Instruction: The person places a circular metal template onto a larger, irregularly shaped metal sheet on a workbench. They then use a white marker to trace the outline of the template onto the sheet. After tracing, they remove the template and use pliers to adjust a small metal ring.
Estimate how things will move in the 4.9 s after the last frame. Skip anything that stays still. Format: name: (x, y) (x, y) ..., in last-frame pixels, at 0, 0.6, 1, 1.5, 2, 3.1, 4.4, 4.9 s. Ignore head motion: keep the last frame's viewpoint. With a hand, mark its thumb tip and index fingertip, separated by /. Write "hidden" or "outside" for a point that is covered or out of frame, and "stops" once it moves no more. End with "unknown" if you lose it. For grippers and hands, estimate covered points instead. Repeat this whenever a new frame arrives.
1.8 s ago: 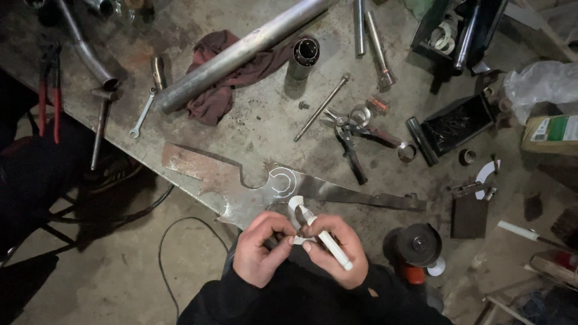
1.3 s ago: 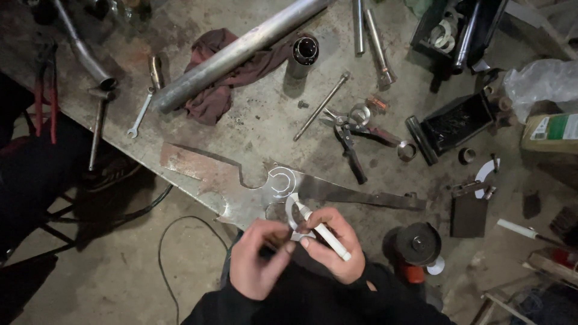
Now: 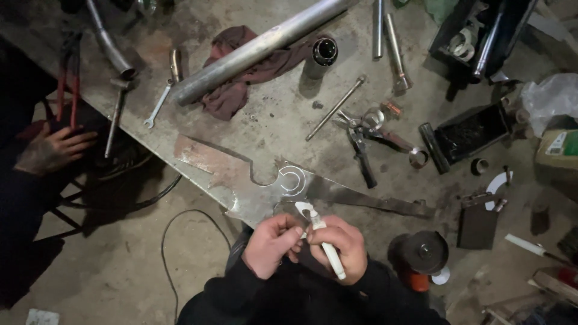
white marker pen: (328, 246) (319, 249) (321, 231) (325, 228) (348, 183) (323, 165) stops
white C-shaped template: (303, 219) (299, 220) (298, 218) (300, 218) (295, 204) (298, 194) (310, 199) (310, 200)
black-handled tin snips: (368, 140) (368, 140) (368, 140) (368, 140) (368, 140) (345, 257) (329, 235) (329, 236)
left hand: (298, 230)/(302, 231) (300, 227)/(304, 231) (297, 225)/(303, 227) (292, 220)/(303, 224) (279, 210)/(281, 205) (285, 200)/(279, 183) (295, 201)/(287, 191) (294, 202)/(286, 193)
right hand: (309, 243)/(313, 237) (308, 243)/(315, 238) (311, 234)/(317, 220) (312, 228)/(319, 216) (334, 189)/(334, 172) (364, 282)/(346, 235) (348, 281)/(335, 232) (349, 280)/(335, 233)

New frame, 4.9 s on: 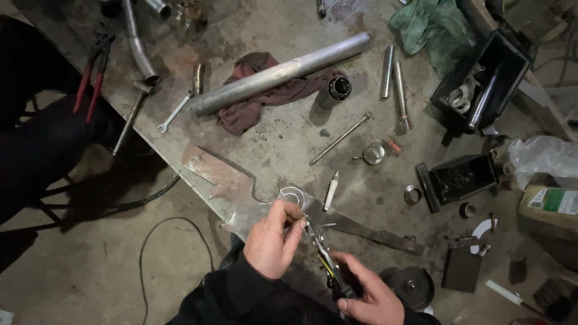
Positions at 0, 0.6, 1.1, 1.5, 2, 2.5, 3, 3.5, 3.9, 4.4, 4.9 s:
white C-shaped template: (317, 223) (315, 222) (311, 227) (312, 226) (315, 226) (315, 235) (315, 245) (313, 246) (315, 246) (287, 230) (266, 223)
black-handled tin snips: (327, 260) (326, 258) (323, 260) (323, 259) (323, 263) (320, 265) (318, 265) (317, 265) (315, 266) (329, 288) (377, 196)
left hand: (302, 223)/(295, 213) (300, 222)/(293, 214) (295, 223)/(287, 212) (295, 223)/(289, 209) (299, 227)/(298, 224) (300, 232)/(295, 234) (299, 233)/(292, 236) (297, 233)/(289, 236) (296, 233)/(290, 235) (266, 220)/(268, 218) (249, 217)/(252, 213)
right hand: (343, 306)/(333, 257) (341, 306)/(331, 260) (336, 306)/(330, 263) (336, 303)/(330, 263) (338, 309)/(322, 260) (331, 307)/(324, 255) (330, 309)/(325, 254) (329, 306)/(330, 257) (328, 306)/(320, 259) (349, 316)/(335, 264) (373, 223)/(380, 187)

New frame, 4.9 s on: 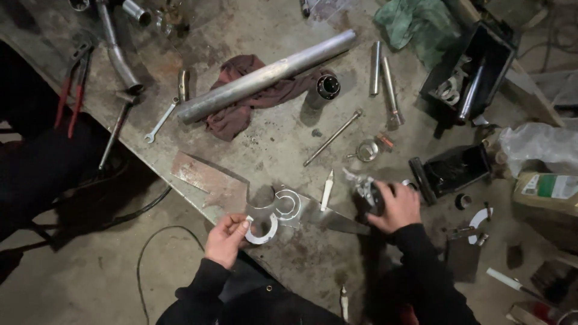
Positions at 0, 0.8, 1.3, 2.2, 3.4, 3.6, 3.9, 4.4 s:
white C-shaped template: (262, 229) (286, 231) (285, 211) (285, 207) stops
left hand: (245, 224)/(247, 220) (272, 232)/(272, 222) (275, 223)/(270, 207) (276, 239)/(280, 217) stops
right hand: (370, 221)/(375, 185) (296, 233)/(296, 229) (295, 211)/(298, 204) (293, 205)/(297, 196) (290, 193)/(295, 188) (291, 193)/(297, 186) (300, 196)/(303, 187) (299, 203)/(291, 193)

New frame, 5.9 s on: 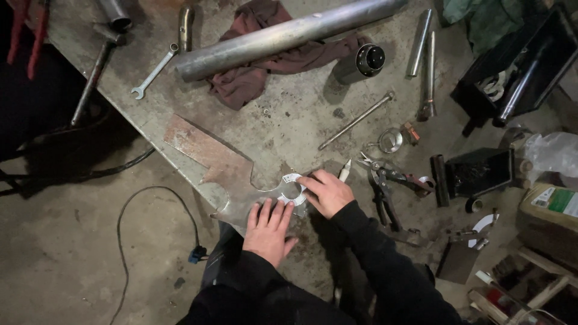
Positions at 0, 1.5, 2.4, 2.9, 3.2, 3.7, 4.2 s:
white marker pen: (344, 174) (344, 174) (365, 179) (297, 209) (291, 210) stops
right hand: (306, 194)/(300, 179) (307, 196)/(299, 180) (347, 186)/(350, 174) (290, 207)/(296, 201) (287, 209)/(291, 203) stops

